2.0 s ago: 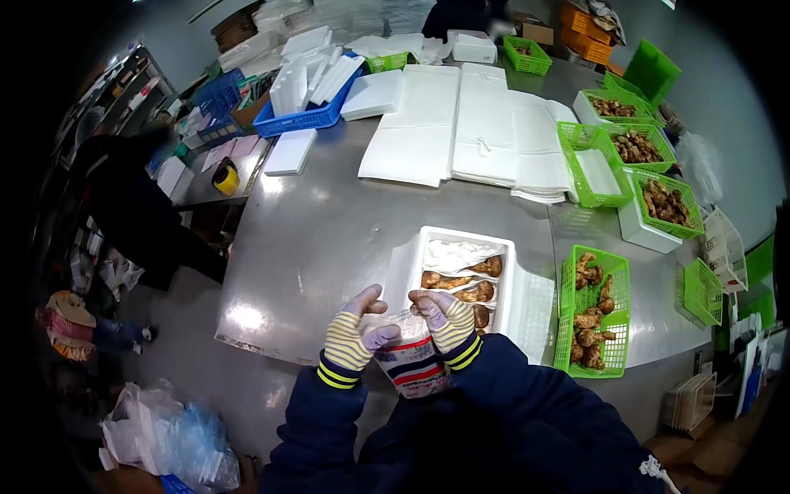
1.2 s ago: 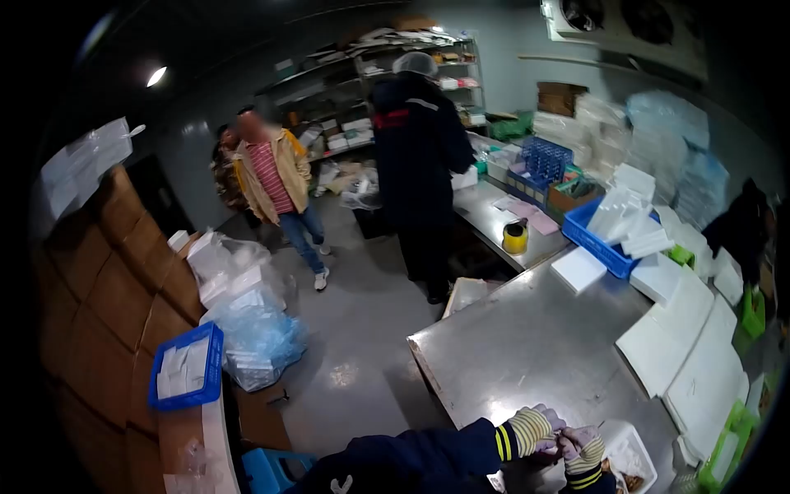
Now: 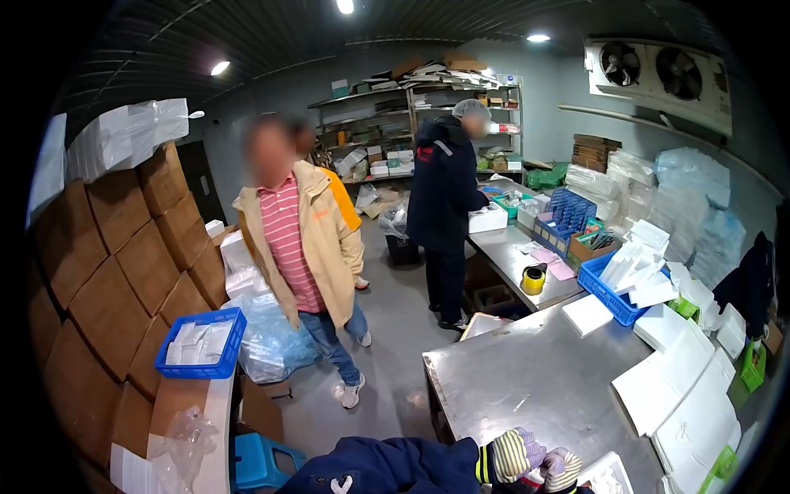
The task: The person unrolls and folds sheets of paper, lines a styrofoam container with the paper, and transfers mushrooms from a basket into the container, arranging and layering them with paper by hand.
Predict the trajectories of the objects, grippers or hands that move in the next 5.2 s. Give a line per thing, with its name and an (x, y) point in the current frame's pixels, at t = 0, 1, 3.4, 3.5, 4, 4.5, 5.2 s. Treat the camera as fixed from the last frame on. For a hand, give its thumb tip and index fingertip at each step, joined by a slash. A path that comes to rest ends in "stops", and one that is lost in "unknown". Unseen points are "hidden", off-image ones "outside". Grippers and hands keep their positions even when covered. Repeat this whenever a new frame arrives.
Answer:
clear plastic wrapper with red and blue print: (531, 482) hidden hidden hidden hidden (547, 461) hidden
left hand: (523, 468)/(529, 457) (559, 449)/(573, 443) unknown

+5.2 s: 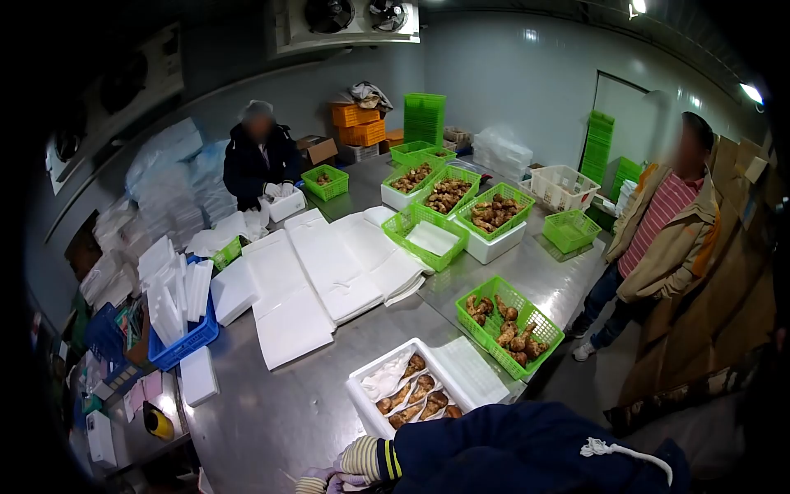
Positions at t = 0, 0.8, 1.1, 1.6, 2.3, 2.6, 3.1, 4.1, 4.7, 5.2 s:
clear plastic wrapper with red and blue print: hidden hidden (363, 476) (357, 457) (349, 447) (344, 444) (340, 431) (330, 474) stops
roll of white paper sheets: hidden hidden hidden (353, 449) (349, 447) (344, 444) (340, 431) (326, 470) hidden hidden
left hand: (336, 475)/(335, 470) (344, 481)/(341, 473) (341, 468)/(336, 460) (319, 433)/(321, 433) (345, 444)/(335, 428) (353, 454)/(338, 433) (295, 459)/(275, 436) (336, 474)/(315, 451) (338, 471)/(325, 462) (344, 468)/(339, 457)
right hand: (351, 479)/(351, 471) (345, 482)/(344, 470) (343, 463)/(342, 459) (349, 417)/(345, 418) (345, 392)/(339, 387) (333, 416)/(329, 405) (389, 367)/(381, 372) (331, 465)/(324, 456) (341, 466)/(333, 461) (355, 469)/(343, 462)

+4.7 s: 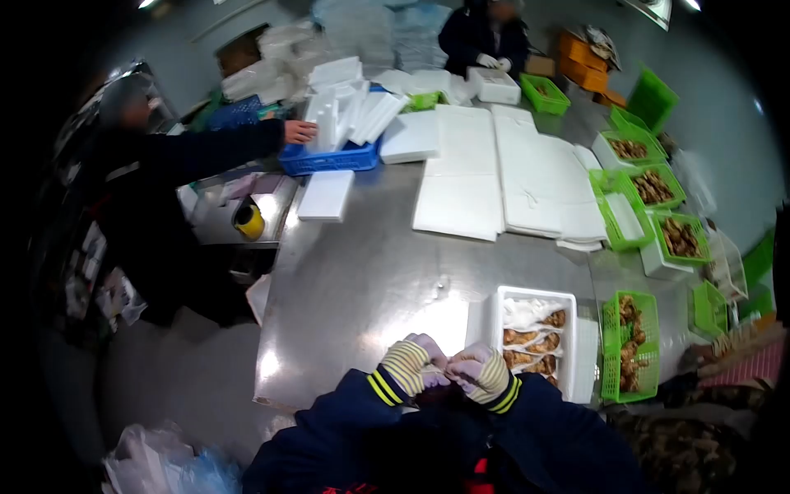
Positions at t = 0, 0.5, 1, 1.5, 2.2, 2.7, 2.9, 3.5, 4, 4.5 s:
clear plastic wrapper with red and blue print: (438, 385) (439, 384) (439, 382) (440, 381) (429, 383) (406, 386) (369, 378) (339, 344) (333, 344) (397, 370)
roll of white paper sheets: hidden hidden hidden (444, 368) (434, 377) (423, 400) (436, 389) (538, 269) (459, 293) (451, 302)
left hand: (447, 382)/(439, 364) (457, 383)/(457, 367) (453, 375)/(450, 365) (440, 348)/(439, 340) (418, 340)/(422, 341) (394, 354)/(391, 356) (336, 364)/(339, 369) (294, 342)/(286, 336) (347, 342)/(338, 339) (378, 339)/(396, 341)
right hand: (453, 378)/(449, 369) (468, 391)/(463, 378) (458, 368)/(466, 369) (461, 345)/(460, 345) (444, 348)/(442, 338) (448, 401)/(432, 372) (473, 380)/(465, 364) (586, 304)/(579, 293) (479, 320)/(477, 317) (399, 382)/(410, 339)

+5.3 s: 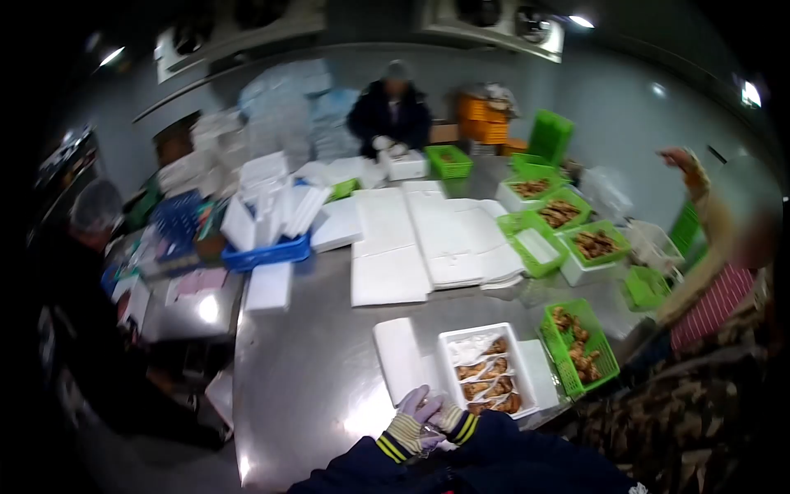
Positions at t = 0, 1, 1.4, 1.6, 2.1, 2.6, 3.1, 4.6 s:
clear plastic wrapper with red and blue print: (430, 435) outside outside outside hidden hidden (77, 415) hidden
left hand: (444, 439)/(440, 401) outside outside outside unknown
right hand: (423, 415)/(416, 406) outside outside outside unknown

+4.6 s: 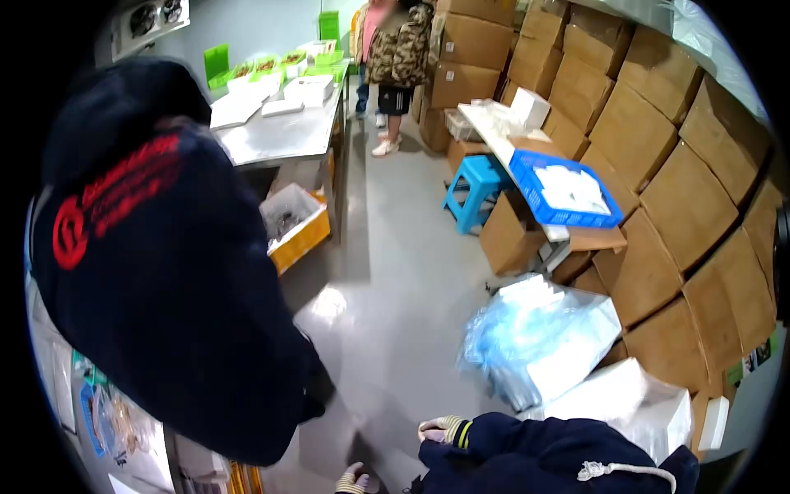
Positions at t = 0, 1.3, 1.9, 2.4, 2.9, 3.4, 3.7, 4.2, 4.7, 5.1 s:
roll of white paper sheets: (283, 107) (283, 107) (283, 107) (283, 106) (293, 90) (290, 89) (293, 84) (297, 70) (299, 66) (299, 64)
left hand: (364, 474)/(356, 463) (373, 136)/(370, 142) (297, 129)/(294, 135) (286, 121)/(281, 134) (300, 102)/(299, 110) (294, 119)/(292, 127) (294, 117)/(291, 126) (300, 85)/(292, 91) (305, 79)/(296, 85) (300, 78)/(297, 84)
right hand: (420, 435)/(417, 435) (395, 105)/(391, 111) (354, 87)/(356, 94) (324, 84)/(326, 87) (295, 105)/(292, 112) (293, 89)/(288, 98) (296, 95)/(290, 102) (300, 90)/(289, 90) (303, 81)/(293, 84) (302, 78)/(293, 83)

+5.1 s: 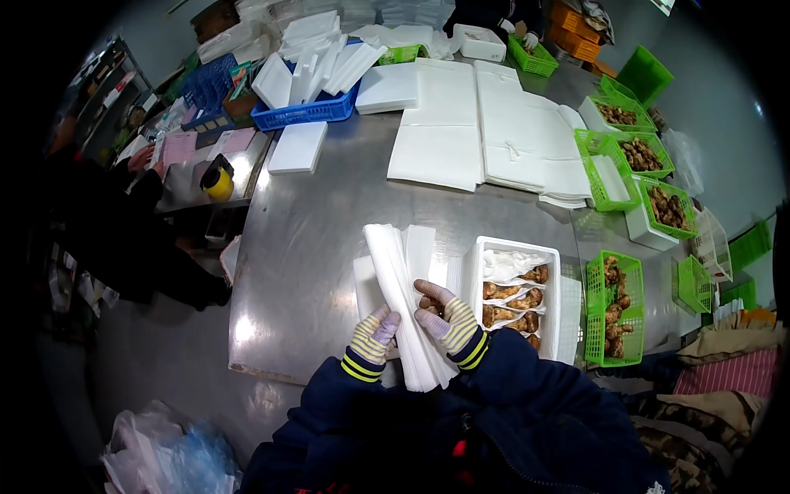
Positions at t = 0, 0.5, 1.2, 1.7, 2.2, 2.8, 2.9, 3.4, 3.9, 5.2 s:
roll of white paper sheets: (402, 306) (398, 301) (393, 297) (395, 296) (397, 296) (393, 295) (389, 297) (371, 306) (388, 291) (410, 270)
large white paper sheet: hidden hidden hidden hidden hidden (424, 287) (432, 289) (430, 293) (456, 246) (552, 248)
left hand: (396, 314)/(407, 301) (397, 312)/(399, 300) (392, 307)/(396, 297) (395, 303)/(397, 293) (398, 303)/(399, 293) (394, 302)/(396, 292) (381, 301)/(381, 290) (381, 310)/(342, 294) (380, 289)/(375, 289) (487, 252)/(505, 249)
right hand: (416, 318)/(418, 285) (410, 319)/(415, 280) (404, 319)/(414, 276) (407, 312)/(417, 272) (414, 308)/(421, 272) (429, 298)/(434, 274) (439, 295)/(443, 276) (422, 300)/(425, 296) (475, 232)/(474, 226) (616, 237)/(611, 220)

